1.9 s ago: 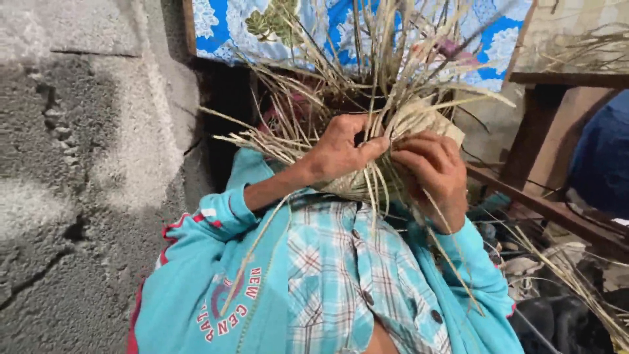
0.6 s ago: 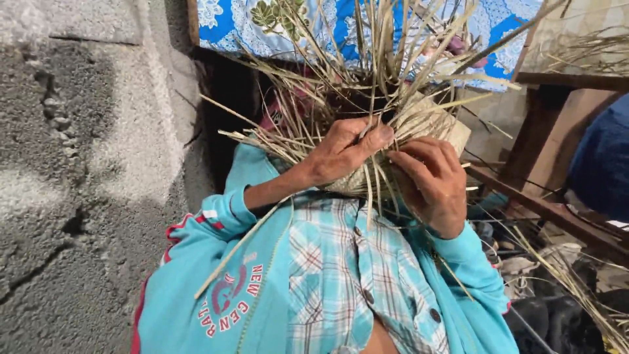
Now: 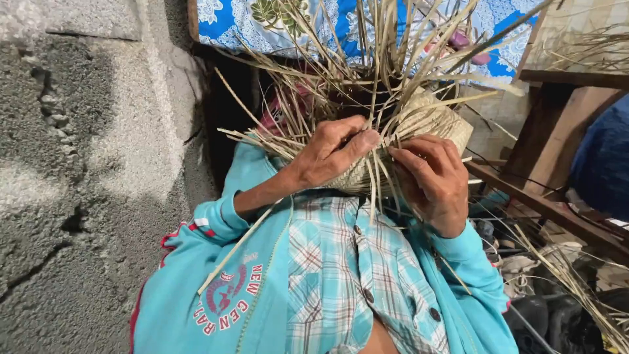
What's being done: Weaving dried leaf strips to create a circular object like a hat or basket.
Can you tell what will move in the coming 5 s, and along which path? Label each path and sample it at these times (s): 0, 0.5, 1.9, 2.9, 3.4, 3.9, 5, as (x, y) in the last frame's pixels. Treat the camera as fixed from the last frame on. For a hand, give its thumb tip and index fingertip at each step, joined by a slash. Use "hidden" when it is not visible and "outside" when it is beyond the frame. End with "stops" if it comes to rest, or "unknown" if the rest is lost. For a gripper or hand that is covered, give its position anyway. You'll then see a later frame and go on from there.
partly woven dried-leaf basket with loose strips: (381, 123) (380, 122) (383, 122) (384, 120) (386, 125) (388, 129) (396, 136)
left hand: (376, 132)/(362, 153) (372, 133)/(364, 154) (401, 128)/(397, 130) (389, 114)/(383, 117) (388, 127)/(385, 120) (398, 135)/(392, 128) (403, 148)/(399, 149)
right hand: (397, 159)/(392, 149) (395, 159)/(392, 150) (398, 135)/(393, 117) (395, 130)/(392, 104) (391, 143)/(391, 121) (399, 149)/(401, 130) (410, 153)/(410, 142)

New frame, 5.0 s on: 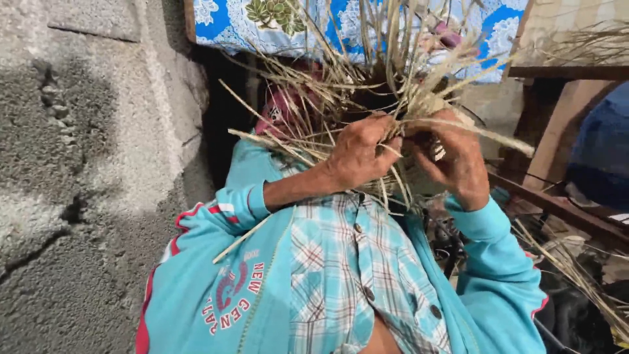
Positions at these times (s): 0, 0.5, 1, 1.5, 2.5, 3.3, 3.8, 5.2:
left hand: (398, 138)/(395, 140) (397, 138)/(401, 136) (398, 140)/(388, 148) (384, 149)/(372, 146) (364, 149)/(365, 152) (374, 167)/(374, 158) (378, 161)/(373, 157) (371, 144)/(371, 151)
right hand: (404, 142)/(405, 130) (403, 145)/(404, 129) (420, 200)/(423, 195) (441, 168)/(442, 166) (384, 187)/(370, 181) (386, 158)/(380, 151) (394, 156)/(394, 158) (381, 151)/(377, 152)

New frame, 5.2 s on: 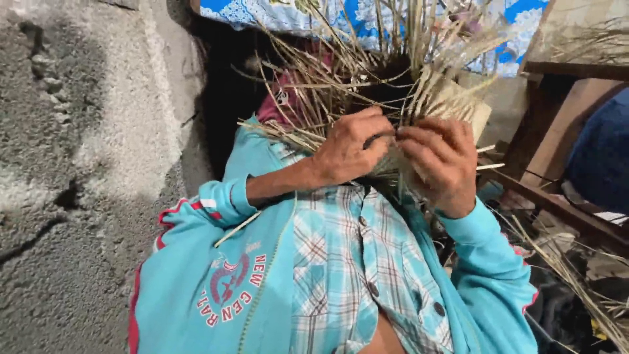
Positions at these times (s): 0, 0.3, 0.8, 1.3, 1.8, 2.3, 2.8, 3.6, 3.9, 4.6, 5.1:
left hand: (387, 136)/(387, 144) (392, 133)/(387, 141) (397, 138)/(389, 143) (402, 144)/(391, 151) (401, 138)/(394, 149) (394, 139)/(391, 144) (397, 138)/(388, 145) (404, 147)/(397, 150) (404, 129)/(399, 137) (406, 125)/(403, 132) (410, 117)/(402, 126)
right hand: (400, 145)/(395, 146) (404, 153)/(400, 143) (405, 157)/(397, 144) (407, 139)/(409, 138) (410, 147)/(407, 139) (410, 137)/(405, 126) (415, 150)/(416, 131) (429, 141)/(424, 123) (422, 124)/(418, 118) (417, 127)/(417, 116) (421, 134)/(420, 125)

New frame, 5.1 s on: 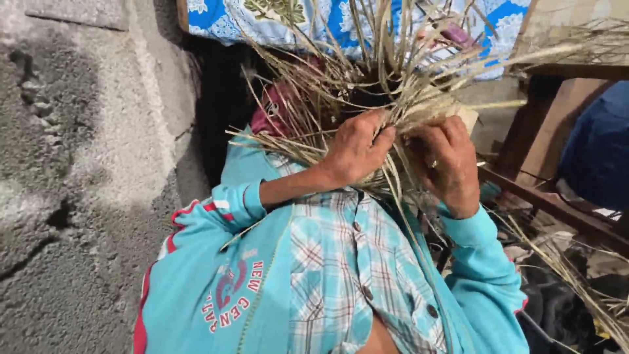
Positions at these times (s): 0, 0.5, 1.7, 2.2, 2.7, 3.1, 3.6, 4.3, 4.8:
partly woven dried-leaf basket with loose strips: (393, 119) (392, 120) (364, 122) (369, 124) (366, 120) (364, 120) (365, 121) (364, 122) (359, 124)
left hand: (397, 124)/(389, 133) (396, 133)/(395, 131) (370, 115)/(359, 128) (372, 124)/(361, 133) (377, 112)/(372, 114) (371, 112)/(360, 123) (365, 117)/(363, 111) (359, 109)/(346, 106) (340, 134)/(349, 134)
right hand: (408, 140)/(406, 132) (402, 141)/(400, 130) (372, 141)/(375, 135) (461, 172)/(459, 188) (378, 118)/(375, 106) (378, 120)/(371, 107) (372, 123)/(368, 114) (406, 176)/(401, 173) (351, 158)/(345, 155)

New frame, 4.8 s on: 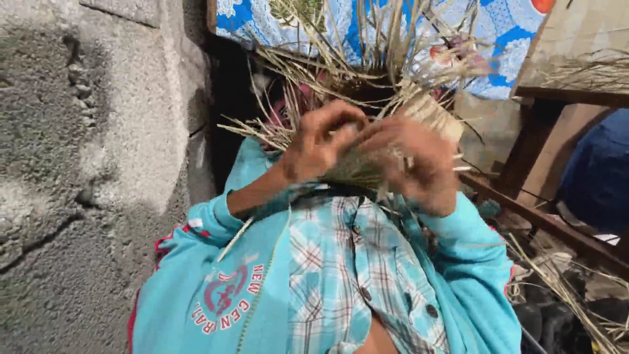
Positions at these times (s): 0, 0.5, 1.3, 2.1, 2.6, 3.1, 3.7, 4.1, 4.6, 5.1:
left hand: (357, 135)/(366, 135) (349, 126)/(349, 128) (366, 146)/(363, 143) (368, 139)/(366, 146) (368, 140)/(368, 147) (367, 144)/(370, 150) (376, 142)/(367, 151) (379, 146)/(369, 155) (374, 136)/(371, 139) (378, 137)/(375, 139)
right hand: (370, 156)/(365, 153) (364, 164)/(357, 156) (388, 141)/(386, 142) (430, 124)/(431, 121) (380, 134)/(383, 130) (379, 150)/(372, 152) (382, 163)/(375, 153) (393, 131)/(390, 133) (387, 136)/(388, 133) (395, 150)/(393, 138)

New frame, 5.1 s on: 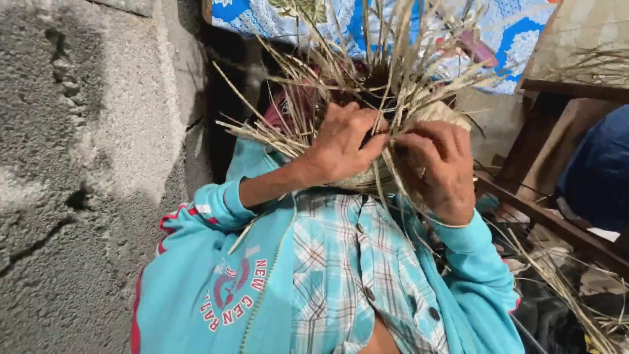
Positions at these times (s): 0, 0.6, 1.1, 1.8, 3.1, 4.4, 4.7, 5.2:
partly woven dried-leaf basket with loose strips: (385, 124) (385, 127) (388, 122) (388, 123) (396, 121) (399, 124) (391, 126) (382, 127)
left hand: (380, 135)/(377, 137) (389, 138)/(387, 140) (386, 148)/(386, 140) (382, 135)/(386, 138) (394, 142)/(391, 146) (415, 130)/(398, 144) (391, 146)/(379, 139) (364, 150)/(368, 153)
right hand: (397, 149)/(396, 137) (398, 152)/(394, 137) (397, 143)/(395, 131) (398, 137)/(393, 128) (426, 138)/(428, 131) (411, 149)/(415, 141) (391, 151)/(393, 149) (372, 151)/(370, 147)

